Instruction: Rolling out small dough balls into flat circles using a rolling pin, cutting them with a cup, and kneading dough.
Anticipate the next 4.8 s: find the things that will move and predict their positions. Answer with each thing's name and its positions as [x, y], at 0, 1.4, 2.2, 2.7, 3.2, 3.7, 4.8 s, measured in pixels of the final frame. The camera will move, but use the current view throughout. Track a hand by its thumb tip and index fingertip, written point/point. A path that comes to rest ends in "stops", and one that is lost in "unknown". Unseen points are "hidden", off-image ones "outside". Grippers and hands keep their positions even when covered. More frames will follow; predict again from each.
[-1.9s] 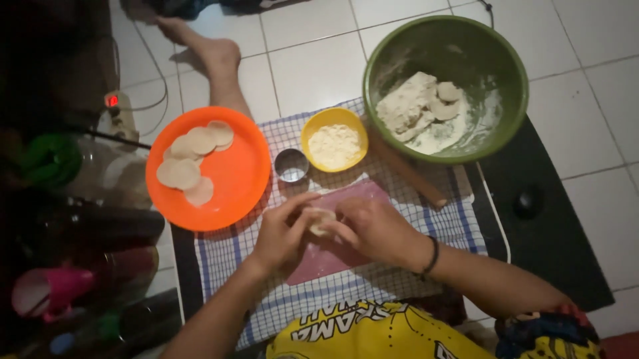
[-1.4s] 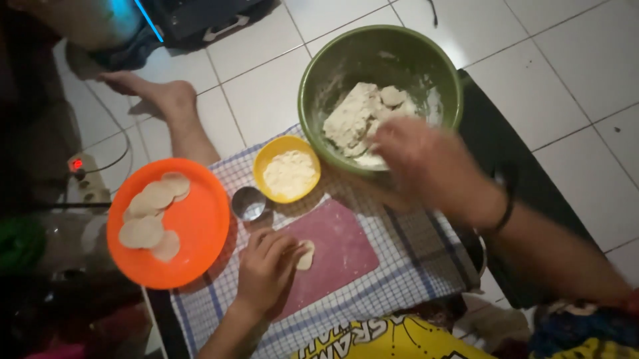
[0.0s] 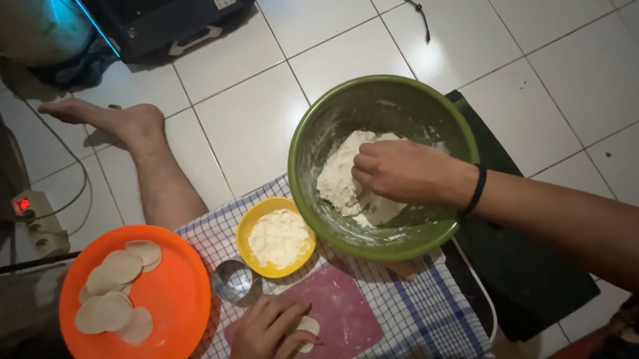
right hand: [372, 178]/[367, 171] [381, 178]/[356, 170] [376, 181]/[362, 176] [378, 182]/[374, 179] [364, 171]/[360, 166] [368, 164]/[358, 155] [420, 201]/[394, 192]

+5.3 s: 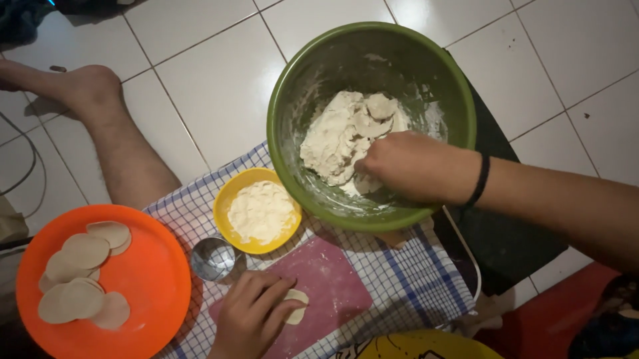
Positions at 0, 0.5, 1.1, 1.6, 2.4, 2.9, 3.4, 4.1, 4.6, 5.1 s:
left hand: [300, 301]/[291, 283] [297, 301]/[291, 284] [297, 300]/[293, 284] [296, 301]/[292, 284] [293, 297]/[291, 285] [326, 281]/[307, 257] [335, 216]/[327, 198] stops
right hand: [384, 178]/[369, 172] [376, 191]/[375, 195] [372, 191]/[366, 193] [378, 186]/[383, 185] [391, 184]/[356, 172] [372, 195]/[351, 188] [382, 185]/[356, 183] [416, 179]/[409, 173] [419, 154]/[383, 152] [390, 165]/[378, 159]

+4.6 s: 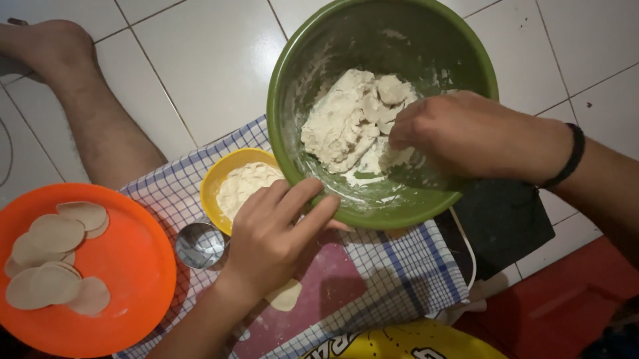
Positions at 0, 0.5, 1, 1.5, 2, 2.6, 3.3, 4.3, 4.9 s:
large lump of dough: [339, 120] [339, 120] [339, 120] [339, 120] [339, 120] [339, 120] [339, 120] [346, 132] [381, 99]
right hand: [438, 149]/[397, 144] [404, 158]/[390, 151] [410, 157]/[395, 143] [396, 172]/[389, 161] [405, 172]/[392, 166] [412, 160]/[402, 156] [386, 177]/[349, 162] [361, 161]/[331, 113] [392, 92]/[390, 66]

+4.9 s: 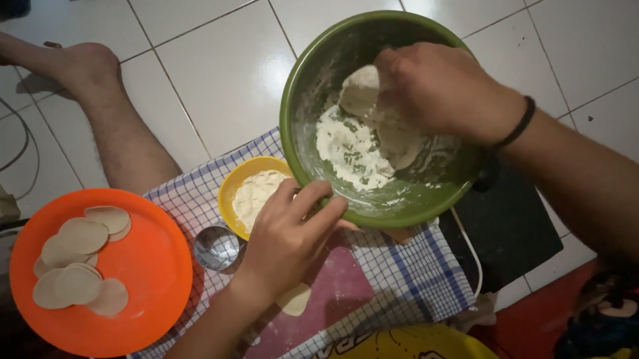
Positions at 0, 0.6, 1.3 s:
large lump of dough: [381, 105] [393, 82] [393, 82]
right hand: [391, 98]/[389, 75] [354, 147]/[322, 113] [376, 191]/[340, 170]

